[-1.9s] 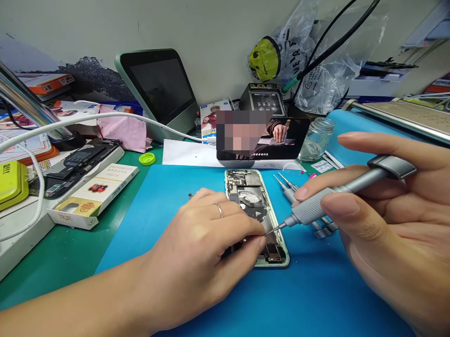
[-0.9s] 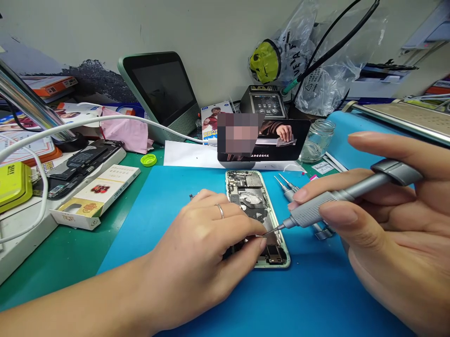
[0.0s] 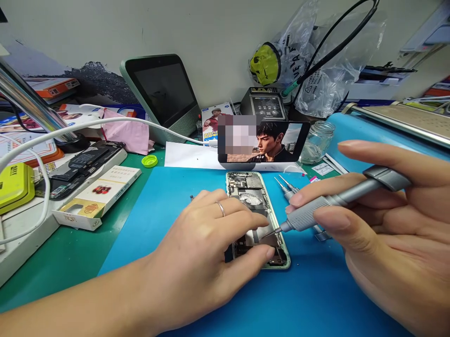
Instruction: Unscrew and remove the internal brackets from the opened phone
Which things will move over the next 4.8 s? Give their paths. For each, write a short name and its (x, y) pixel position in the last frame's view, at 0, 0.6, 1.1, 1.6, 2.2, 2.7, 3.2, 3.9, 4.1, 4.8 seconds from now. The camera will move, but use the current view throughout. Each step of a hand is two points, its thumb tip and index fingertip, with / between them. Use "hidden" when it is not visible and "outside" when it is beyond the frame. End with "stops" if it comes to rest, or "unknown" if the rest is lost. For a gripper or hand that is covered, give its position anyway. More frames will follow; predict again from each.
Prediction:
silver precision screwdriver: (335, 202) (338, 244) (334, 255) (356, 196) (347, 221) (338, 220) (327, 222) (325, 224) (323, 226) (324, 227)
left hand: (269, 240)/(272, 235) (283, 255)/(280, 242) (284, 258)/(279, 264) (262, 261)/(284, 250) (260, 276)/(285, 256) (259, 271)/(284, 259) (259, 270)/(281, 262) (258, 264)/(281, 259) (251, 262)/(280, 261) (258, 261)/(279, 258)
right hand: (300, 201)/(338, 140) (285, 248)/(304, 192) unknown

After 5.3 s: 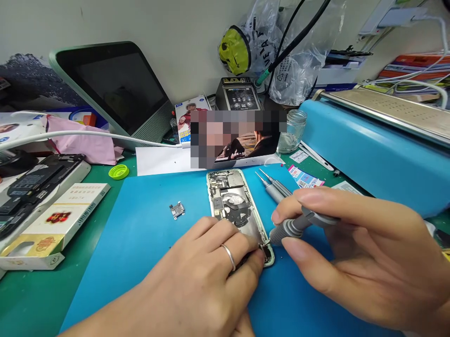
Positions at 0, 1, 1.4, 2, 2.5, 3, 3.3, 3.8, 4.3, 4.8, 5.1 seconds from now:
silver precision screwdriver: (297, 225) (296, 226) (296, 228) (298, 229) (308, 227) (314, 226) (310, 225) (304, 223) (314, 206) (312, 209) (314, 212)
left hand: (244, 263)/(262, 256) (244, 264)/(265, 256) (242, 264)/(266, 255) (251, 270)/(266, 256) (234, 258)/(260, 254) (236, 264)/(249, 276) (236, 288)/(258, 269) (236, 281)/(246, 277) (253, 251)/(259, 243) (245, 249)/(253, 253) (249, 253)/(251, 257)
right hand: (283, 230)/(282, 194) (287, 230)/(277, 200) (296, 229)/(287, 196) (297, 229)/(292, 199) (289, 232)/(299, 192) (294, 218)/(297, 194) (293, 220)/(300, 196) (288, 220)/(294, 195) (302, 203)/(340, 165) (301, 202)/(335, 165) (296, 210)/(351, 169)

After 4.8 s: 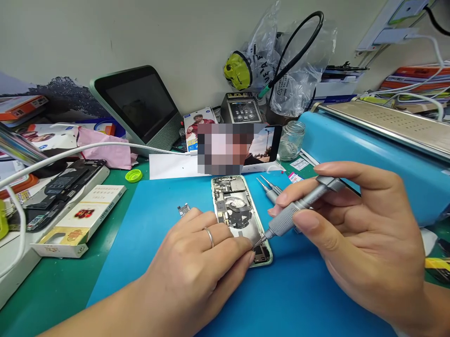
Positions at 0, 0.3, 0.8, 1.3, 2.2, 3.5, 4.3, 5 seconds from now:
silver precision screwdriver: (298, 208) (299, 210) (300, 211) (299, 211) (299, 213) (297, 212) (295, 209) (302, 197)
left hand: (245, 246)/(252, 250) (247, 248)/(250, 253) (248, 250)/(250, 253) (245, 247)/(249, 252) (244, 248)/(249, 255) (243, 247)/(249, 256) (247, 247)/(250, 252) (261, 280)/(259, 257)
right hand: (291, 203)/(313, 172) (287, 210)/(323, 175) (286, 211)/(325, 176) (284, 212)/(324, 175) (281, 215)/(322, 178) (282, 216)/(322, 178) (283, 213)/(321, 177) (291, 193)/(323, 160)

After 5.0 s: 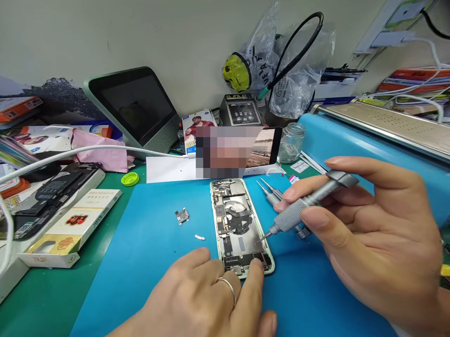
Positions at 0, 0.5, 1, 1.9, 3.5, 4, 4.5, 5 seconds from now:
silver precision screwdriver: (305, 204) (293, 214) (276, 235) (265, 237) (252, 250) (251, 253) (247, 253) (248, 246)
left hand: (262, 293)/(260, 266) (265, 306)/(245, 279) (270, 317)/(248, 269) (258, 305)/(240, 270) unknown
right hand: (293, 199)/(326, 164) (282, 219)/(321, 182) (264, 243)/(278, 211) (258, 243)/(261, 212) (261, 262)/(233, 248) (269, 253)/(233, 249) (264, 253)/(234, 241) (264, 253)/(240, 234)

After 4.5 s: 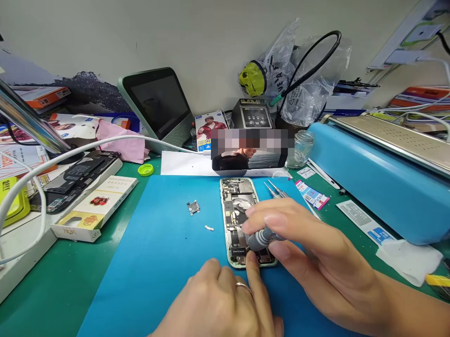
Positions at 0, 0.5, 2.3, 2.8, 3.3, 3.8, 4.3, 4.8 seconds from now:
silver precision screwdriver: (263, 238) (264, 234) (286, 210) (280, 208) (290, 196) (286, 188) (274, 202) (269, 204)
right hand: (274, 244)/(260, 221) (274, 244)/(263, 218) (285, 219)/(308, 176) (277, 216)/(293, 175) (281, 198)/(294, 156) (281, 192)/(276, 182) (279, 200)/(265, 212) (278, 205)/(262, 213)

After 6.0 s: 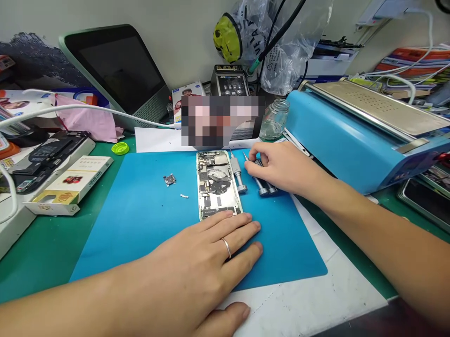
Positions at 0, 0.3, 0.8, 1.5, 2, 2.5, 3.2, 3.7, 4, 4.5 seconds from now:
left hand: (250, 306)/(264, 247) (246, 304)/(264, 249) (248, 307)/(264, 249) (257, 310)/(264, 247) (252, 291)/(262, 241) (248, 280)/(261, 241) (243, 278)/(260, 239) (244, 272)/(264, 238) (245, 274)/(263, 244) (189, 182)/(190, 181)
right hand: (247, 163)/(253, 166) (246, 161)/(252, 164) (246, 161)/(253, 164) (246, 159)/(254, 165) (239, 157)/(247, 165) (239, 155)/(248, 166) stops

